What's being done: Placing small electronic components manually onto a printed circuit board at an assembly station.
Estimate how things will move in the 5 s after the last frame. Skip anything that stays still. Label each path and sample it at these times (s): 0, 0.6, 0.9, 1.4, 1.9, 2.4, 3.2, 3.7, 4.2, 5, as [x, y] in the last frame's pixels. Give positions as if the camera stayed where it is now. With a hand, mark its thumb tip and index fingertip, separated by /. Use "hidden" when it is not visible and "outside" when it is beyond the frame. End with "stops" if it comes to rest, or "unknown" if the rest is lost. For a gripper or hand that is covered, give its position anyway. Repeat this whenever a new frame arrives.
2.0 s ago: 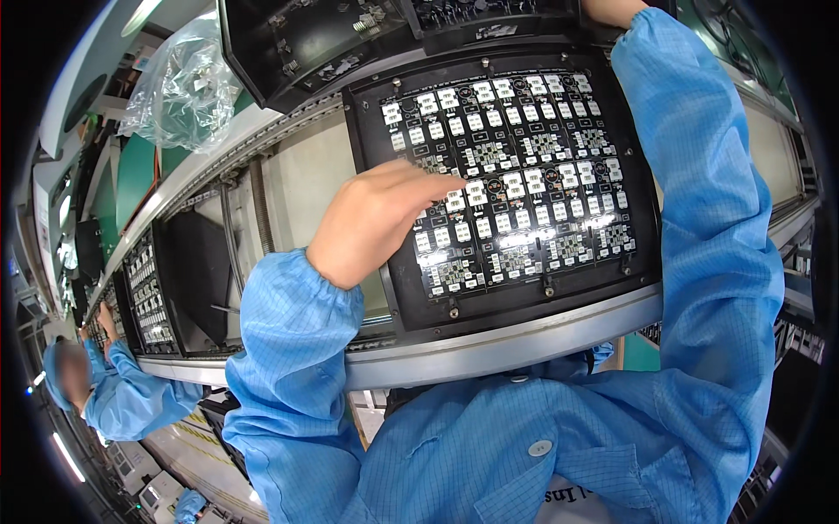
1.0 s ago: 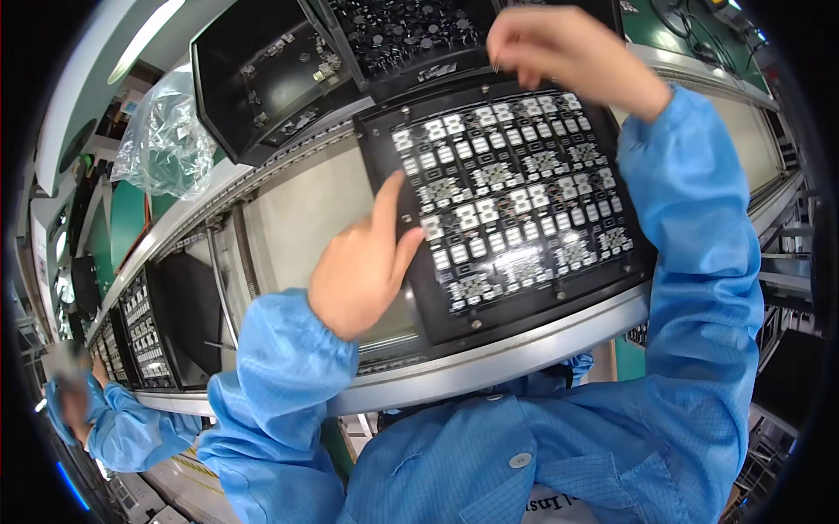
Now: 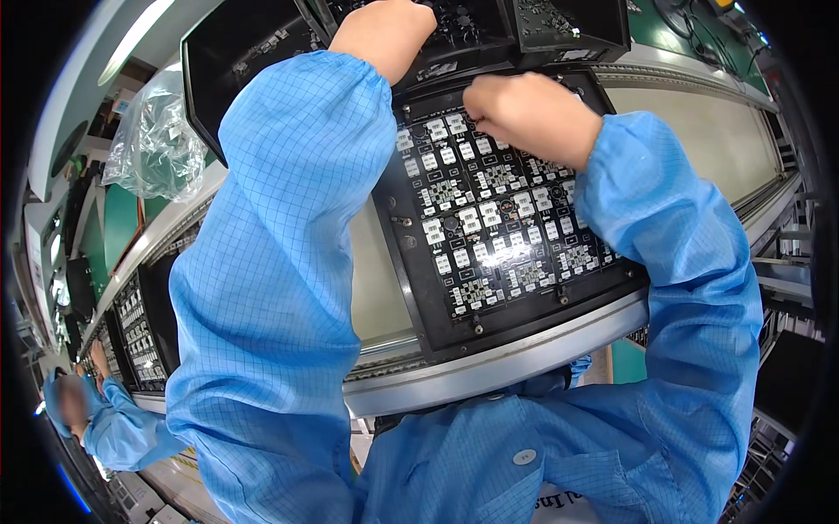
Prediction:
small round black component: hidden [479, 100] [469, 128] [445, 125] [439, 125] hidden hidden hidden hidden hidden
small round black component: hidden hidden hidden hidden hidden hidden hidden hidden [441, 120] [434, 218]
left hand: [408, 44]/[404, 46] [464, 108]/[473, 90] [450, 136]/[468, 124] [436, 132]/[441, 119] [429, 132]/[440, 121] [424, 38]/[437, 30] [403, 34]/[397, 36] [396, 35]/[395, 36] [420, 126]/[434, 97] [410, 232]/[422, 213]
right hand: [481, 121]/[481, 109] [516, 32]/[508, 25] [544, 11]/[542, 4] [564, 12]/[564, 8] [561, 12]/[561, 5] [578, 4]/[575, 1] [480, 226]/[480, 217] [467, 216]/[467, 195] [526, 22]/[522, 14] [559, 13]/[553, 10]

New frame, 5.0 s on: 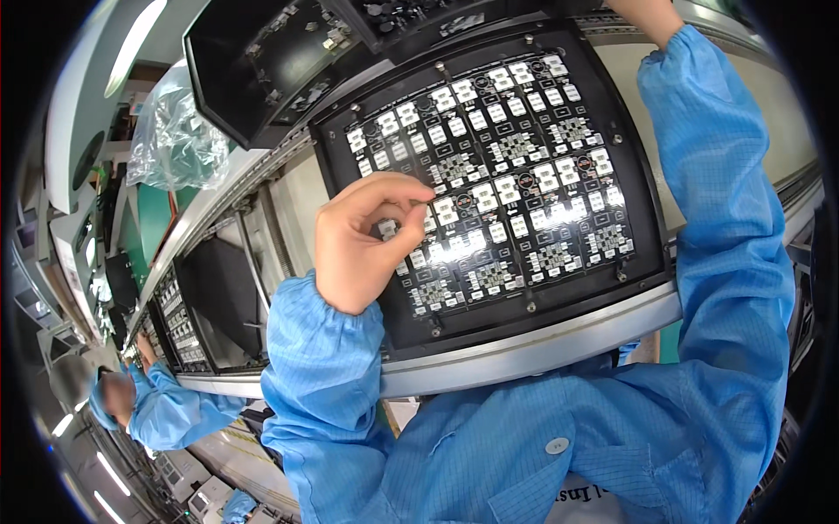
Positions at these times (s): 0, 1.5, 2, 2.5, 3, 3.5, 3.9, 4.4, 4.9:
black carrier tray with circuit board panel: [485, 185] [485, 185] [485, 185] [485, 185] [464, 181] [488, 179] stops
small round black component: [430, 202] [435, 207] [430, 212] [454, 215] [454, 215] [454, 215] [454, 215] [454, 215] hidden
small round black component: hidden hidden hidden hidden hidden hidden hidden outside [479, 71]
small silver metal component: hidden hidden hidden hidden outside [504, 71] [497, 68] hidden hidden
left hand: [418, 214]/[428, 194] [421, 219]/[431, 178] [411, 223]/[427, 184] [395, 232]/[414, 192] [343, 202]/[296, 164] [362, 43]/[365, 21] [377, 13]/outside [380, 11]/outside [477, 92]/[483, 61]
right hand: outside outside outside outside outside [518, 76]/[506, 66] [511, 77]/[505, 68] outside outside

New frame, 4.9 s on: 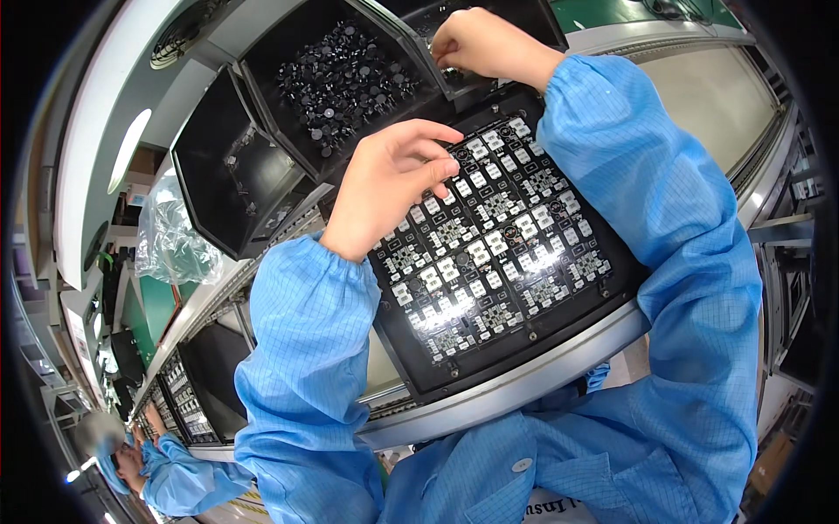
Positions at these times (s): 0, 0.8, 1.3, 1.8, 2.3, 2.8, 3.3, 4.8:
small round black component: hidden hidden hidden hidden hidden hidden [426, 151] [502, 230]
small silver metal component: hidden [490, 43] [495, 43] [501, 44] [496, 128] [505, 239] hidden hidden
left hand: [459, 165]/[459, 142] [460, 164]/[468, 148] [449, 158]/[457, 135] [452, 157]/[463, 142] [375, 100]/[385, 88] [384, 98]/[388, 89] [421, 167]/[425, 140] [493, 240]/[499, 218]
right hand: [451, 60]/[448, 55] [500, 43]/[492, 39] [506, 40]/[498, 38] [509, 42]/[502, 41] [513, 123]/[504, 117] [523, 241]/[508, 233] [507, 134]/[499, 119] [505, 47]/[500, 41]

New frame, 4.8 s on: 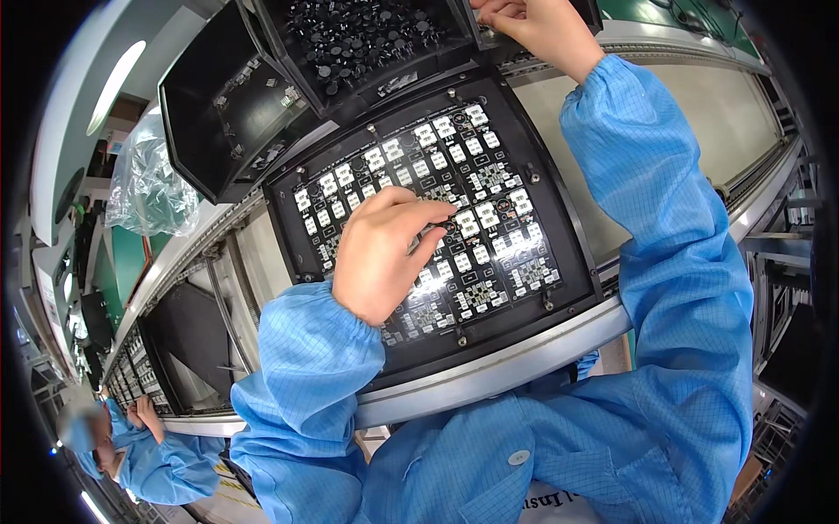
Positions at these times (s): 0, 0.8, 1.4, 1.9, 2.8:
small round black component: [450, 223] [450, 223] [456, 287] [456, 287] hidden
small silver metal component: [477, 13] outside hidden hidden hidden
left hand: [437, 233]/[446, 211] [428, 245]/[451, 233] [99, 354]/[55, 276] [131, 446]/[58, 389] unknown
right hand: [487, 16]/[482, 9] [509, 5]/[502, 1] unknown

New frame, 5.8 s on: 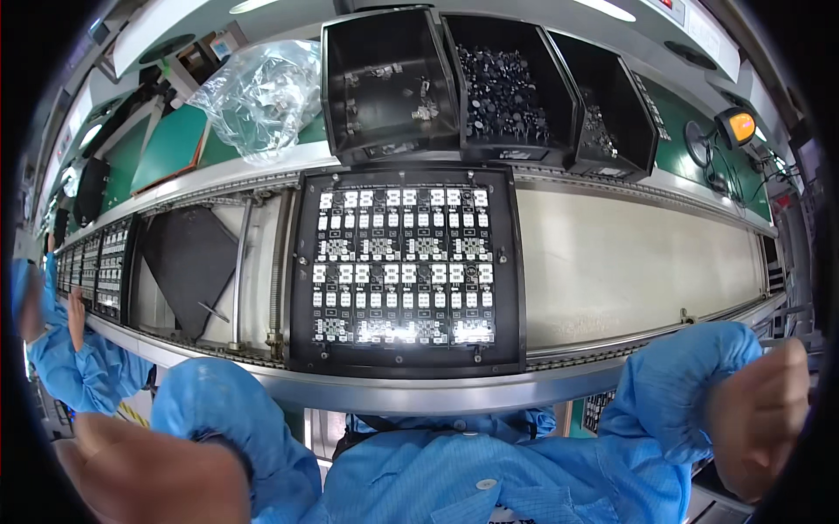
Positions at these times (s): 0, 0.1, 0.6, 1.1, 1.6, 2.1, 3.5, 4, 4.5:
small round black component: hidden hidden hidden hidden hidden hidden [423, 109] [468, 190] [475, 191]
small silver metal component: hidden hidden hidden hidden [457, 185] [503, 186] hidden hidden hidden
small silver metal component: hidden hidden hidden hidden hidden hidden hidden [521, 116] [543, 124]
right hand: [748, 464]/[744, 436] [694, 486]/[689, 470] [708, 428]/[696, 434] [636, 248]/[623, 234] [461, 189]/[462, 163] [504, 192]/[505, 178] [497, 127]/[495, 120] [528, 123]/[523, 115] [547, 130]/[544, 123]

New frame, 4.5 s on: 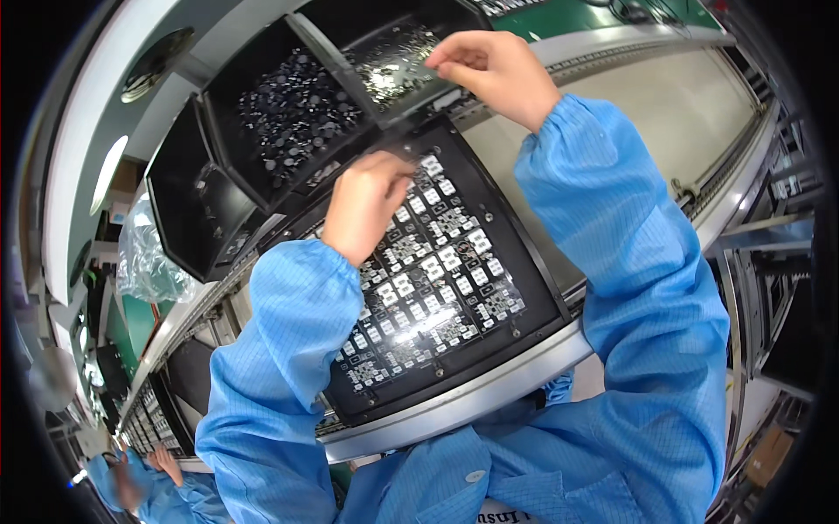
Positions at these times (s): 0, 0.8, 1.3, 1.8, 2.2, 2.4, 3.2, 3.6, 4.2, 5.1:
small round black component: hidden hidden hidden hidden [341, 91] [430, 205] [433, 224] [444, 237] [451, 252] [457, 256]
small silver metal component: [431, 68] [444, 68] [469, 256] [464, 255] hidden hidden hidden hidden hidden hidden
left hand: [404, 184]/[408, 173] [402, 182]/[407, 179] [320, 148]/[329, 130] [334, 128]/[341, 120] [332, 106]/[341, 87] [414, 213]/[427, 196] [424, 235]/[433, 215] [435, 243]/[442, 231] [443, 262]/[451, 241] [435, 271]/[467, 239]
right hand: [438, 71]/[431, 67] [461, 69]/[450, 67] [482, 248]/[470, 250] [481, 245]/[467, 241] [492, 179]/[483, 170] [494, 187]/[486, 179] [500, 188]/[494, 180] [503, 186]/[496, 176] [509, 186]/[500, 175] [515, 184]/[509, 174]

